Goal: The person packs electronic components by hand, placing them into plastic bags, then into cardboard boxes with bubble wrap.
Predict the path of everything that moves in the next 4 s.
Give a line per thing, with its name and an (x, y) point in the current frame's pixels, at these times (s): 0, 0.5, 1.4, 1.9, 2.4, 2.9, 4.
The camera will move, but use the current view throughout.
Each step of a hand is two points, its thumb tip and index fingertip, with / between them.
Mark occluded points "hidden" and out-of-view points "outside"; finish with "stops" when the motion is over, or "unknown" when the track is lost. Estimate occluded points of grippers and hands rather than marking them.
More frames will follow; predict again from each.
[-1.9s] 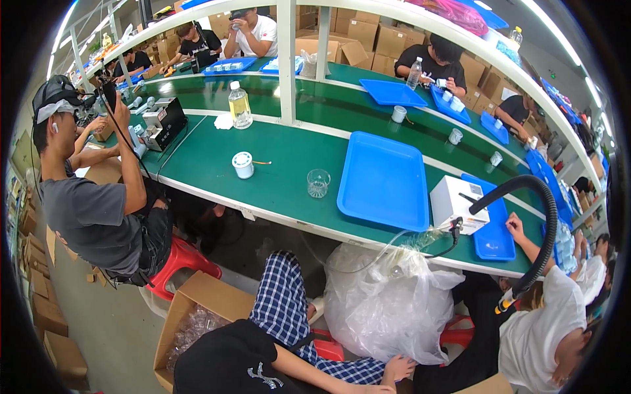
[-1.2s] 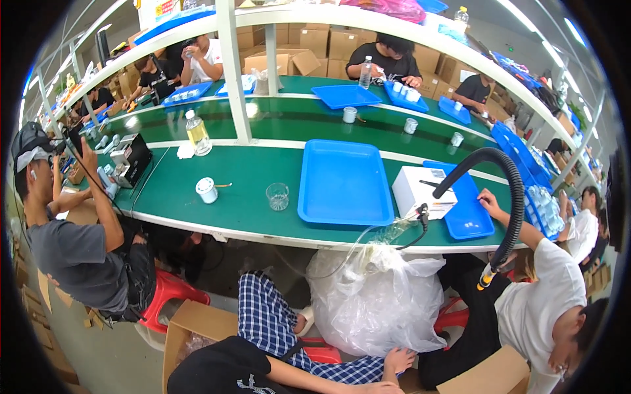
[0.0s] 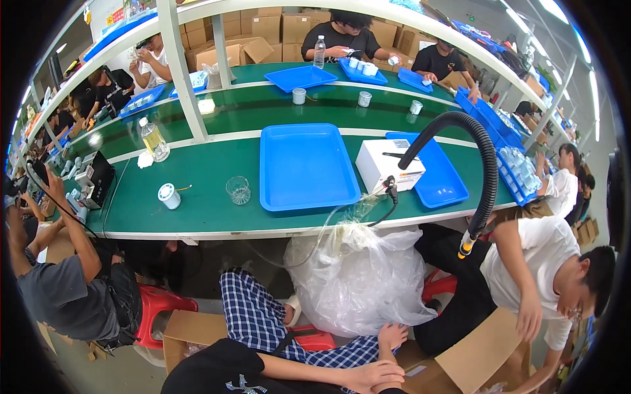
blue plastic tray: (308, 166) (308, 166) (306, 162) (305, 123) (311, 95) (291, 108) (310, 101)
left hand: outside/(403, 380) outside/(403, 385) (290, 191)/(297, 200) (289, 131)/(292, 140) (288, 104)/(290, 114) (275, 120)/(279, 129) (309, 110)/(305, 117)
right hand: (389, 324)/(400, 323) (390, 326)/(398, 326) (388, 325)/(394, 325) (384, 319)/(393, 318) (384, 315)/(392, 314) (395, 311)/(399, 306) (323, 193)/(327, 184)

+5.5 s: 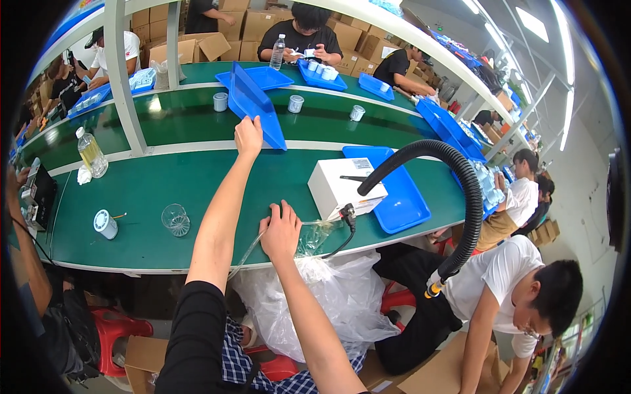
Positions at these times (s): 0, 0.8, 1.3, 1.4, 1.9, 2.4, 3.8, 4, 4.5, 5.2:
blue plastic tray: (255, 105) (296, 99) (303, 98) (303, 98) (302, 103) (298, 106) (295, 82) (303, 91) (270, 81) (272, 90)
left hand: (258, 116)/(252, 125) (283, 97)/(286, 105) (290, 98)/(289, 106) (291, 98)/(289, 106) (289, 105)/(288, 115) (286, 109)/(286, 119) (268, 112)/(272, 118) (279, 109)/(282, 116) (258, 107)/(257, 113) (261, 108)/(259, 114)

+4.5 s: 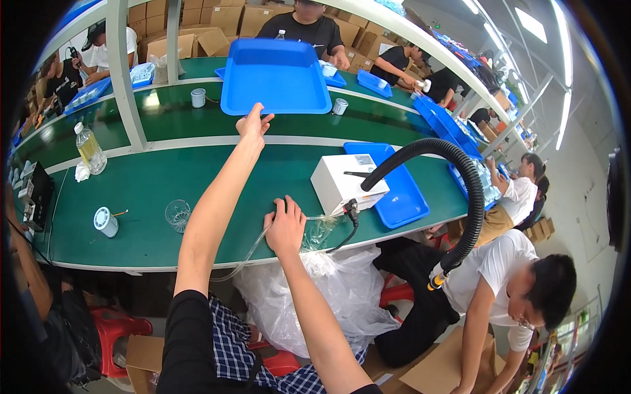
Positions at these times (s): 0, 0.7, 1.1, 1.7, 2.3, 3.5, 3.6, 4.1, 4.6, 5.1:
blue plastic tray: (275, 77) (278, 86) (271, 87) (268, 91) (263, 91) (331, 66) stops
blue plastic tray: (394, 188) (394, 188) (394, 188) (394, 188) (394, 188) (394, 188) (394, 188) (397, 193) (401, 209) (336, 326)
left hand: (261, 103)/(260, 108) (265, 103)/(263, 109) (254, 97)/(253, 104) (252, 96)/(250, 104) (244, 93)/(244, 101) (288, 165)/(281, 155) (288, 166)/(280, 155) (286, 166)/(277, 157) (286, 164)/(278, 158) (284, 156)/(274, 153)
right hand: (274, 212)/(279, 201) (275, 212)/(280, 201) (275, 212)/(279, 201) (274, 212)/(279, 201) (274, 211)/(279, 201) (273, 218)/(279, 203) (274, 223)/(278, 206) (390, 222)/(393, 222) (385, 246)/(390, 245) (325, 375)/(329, 375)

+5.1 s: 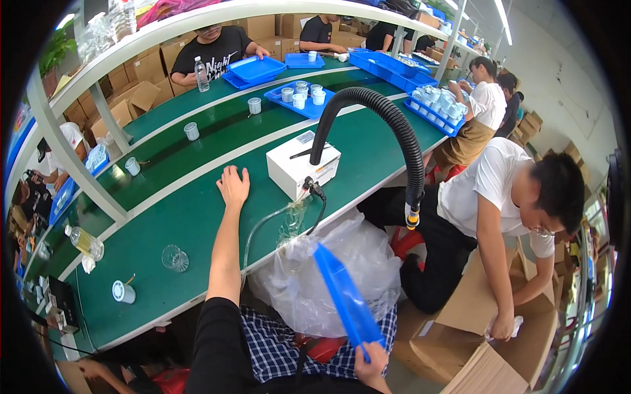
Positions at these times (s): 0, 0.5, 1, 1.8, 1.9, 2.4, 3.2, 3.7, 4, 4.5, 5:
blue plastic tray: (348, 297) (337, 307) (227, 187) (233, 195) stops
blue tray of components: (301, 99) (301, 99) (301, 99) (301, 99) (301, 99) (292, 101) (345, 134) (364, 151) stops
light blue cylindrical wired component: hidden hidden hidden hidden hidden (289, 107) (337, 139) (348, 152) (348, 152) (349, 155) (382, 155)
left hand: (243, 168)/(235, 169) (195, 177)/(205, 183) (114, 155)/(124, 146) (255, 212)/(247, 224) (263, 199)/(255, 208) (275, 204)/(267, 208) (273, 199)/(269, 201) (274, 221)/(271, 212) (186, 265)/(153, 259) (187, 267)/(165, 254) (190, 257)/(169, 246)
right hand: (359, 347)/(362, 346) (365, 357)/(368, 354) (214, 239)/(219, 229) (361, 186)/(356, 184) (370, 157)/(364, 155) (329, 131)/(324, 119) (365, 175)/(362, 167) (363, 209)/(366, 190) (349, 220)/(347, 209) (350, 163)/(346, 143) (379, 160)/(384, 161)

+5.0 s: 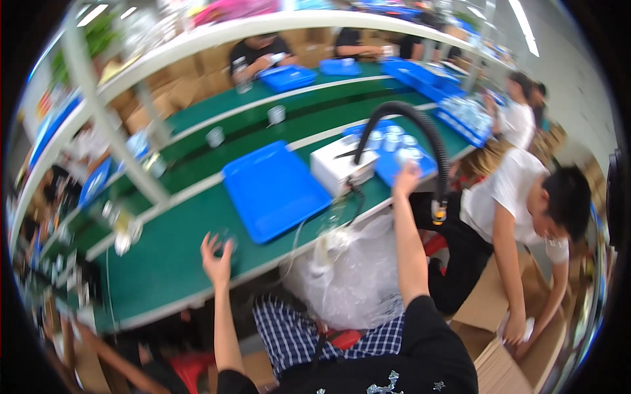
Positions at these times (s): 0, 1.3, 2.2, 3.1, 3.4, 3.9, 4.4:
clear ribbed cup: (223, 246) (343, 306) (323, 303) (342, 313) stops
light blue cylindrical wired component: (407, 160) (429, 216) (352, 276) (342, 312) (346, 313) (345, 309) (341, 311)
left hand: (227, 245)/(207, 234) (350, 312)/(348, 288) (325, 304)/(324, 292) (339, 308)/(346, 310) (334, 305)/(343, 293) (345, 324)/(337, 292) (350, 329)/(338, 296)
right hand: (404, 164)/(409, 165) (432, 214)/(416, 206) (357, 291)/(354, 274) (357, 332)/(352, 293) (358, 327)/(359, 295) (368, 329)/(366, 301) (371, 318)/(366, 299)

